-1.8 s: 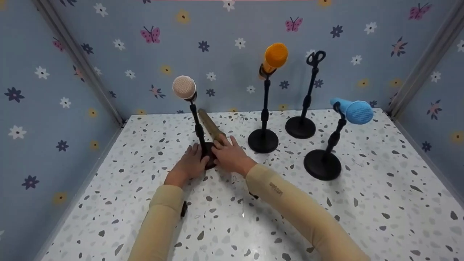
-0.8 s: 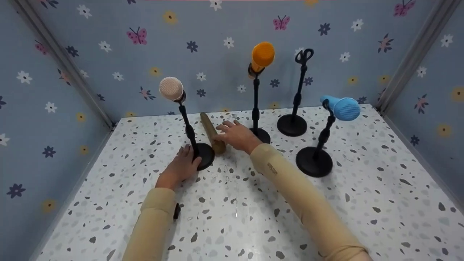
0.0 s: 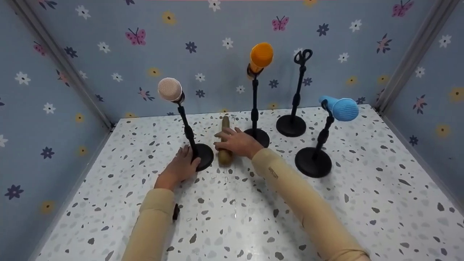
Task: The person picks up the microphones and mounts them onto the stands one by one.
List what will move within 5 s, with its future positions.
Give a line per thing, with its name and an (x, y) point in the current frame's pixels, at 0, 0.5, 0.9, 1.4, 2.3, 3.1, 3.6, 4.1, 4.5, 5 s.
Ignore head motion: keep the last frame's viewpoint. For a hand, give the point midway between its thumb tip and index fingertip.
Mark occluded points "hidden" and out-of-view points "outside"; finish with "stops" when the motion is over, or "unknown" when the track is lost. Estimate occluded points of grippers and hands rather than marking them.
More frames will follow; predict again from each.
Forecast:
gold microphone: (225, 142) (230, 146) (239, 150) (281, 154) (321, 171) (323, 177) (319, 176) (314, 176) (312, 169) (303, 166)
black microphone stand: (296, 100) (296, 100) (296, 100) (296, 100) (296, 100) (298, 102) (300, 111) (291, 118) (286, 125) (275, 136)
left hand: (190, 148) (190, 148) (193, 146) (204, 150) (284, 123) (291, 116) (291, 127) (281, 134) (276, 141) (266, 153)
right hand: (219, 145) (220, 146) (232, 150) (269, 151) (310, 169) (311, 174) (310, 174) (302, 171) (302, 164) (289, 162)

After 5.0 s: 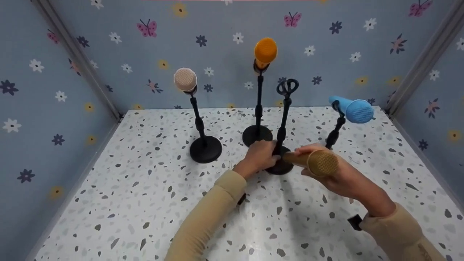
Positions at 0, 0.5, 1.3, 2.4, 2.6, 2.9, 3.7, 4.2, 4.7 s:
gold microphone: (312, 161) (305, 153) (300, 145) (322, 98) (316, 92) (305, 87) (290, 85) (271, 90) (286, 87)
black microphone stand: (281, 133) (263, 140) (259, 140) stops
left hand: (272, 150) (257, 156) (255, 151) (261, 111) (258, 103) (259, 99) (260, 97) (259, 96) (261, 103)
right hand: (296, 159) (286, 152) (278, 144) (293, 94) (285, 89) (276, 85) (265, 85) (254, 92) (263, 89)

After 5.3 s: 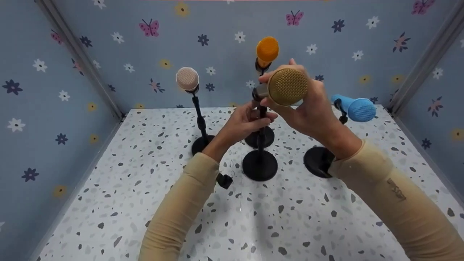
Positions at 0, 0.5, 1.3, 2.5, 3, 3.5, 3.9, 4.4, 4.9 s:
gold microphone: (280, 87) (278, 85) (274, 86) (268, 88) stops
left hand: (264, 109) (266, 110) (266, 119) (265, 120) (264, 119) (264, 118) (264, 119) (264, 122) (265, 124)
right hand: (263, 84) (260, 83) (260, 83) (255, 84) (256, 86) (256, 86) (256, 86) (272, 100) (277, 140)

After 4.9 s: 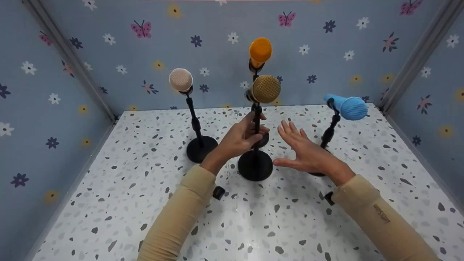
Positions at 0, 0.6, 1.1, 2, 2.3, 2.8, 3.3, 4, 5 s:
left hand: (259, 124) (259, 124) (260, 122) (257, 131) (257, 132) (259, 132) (256, 130) (256, 134) (256, 134)
right hand: (271, 140) (251, 159) stops

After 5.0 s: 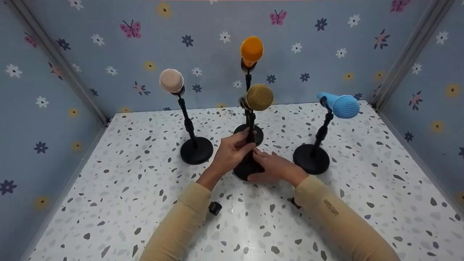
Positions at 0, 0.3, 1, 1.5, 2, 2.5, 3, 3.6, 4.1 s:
gold microphone: (257, 98) (257, 98) (257, 98) (257, 98) (257, 98) (257, 98) (254, 96) (229, 82) (223, 75)
black microphone stand: (251, 141) (251, 141) (251, 141) (251, 141) (251, 141) (250, 140) (249, 139) (231, 126) (228, 119)
left hand: (250, 134) (249, 134) (250, 134) (251, 135) (250, 136) (239, 159) (238, 162) (223, 147) (218, 141)
right hand: (244, 158) (244, 159) (244, 159) (243, 158) (244, 159) (251, 163) (250, 160) (232, 146) (230, 139)

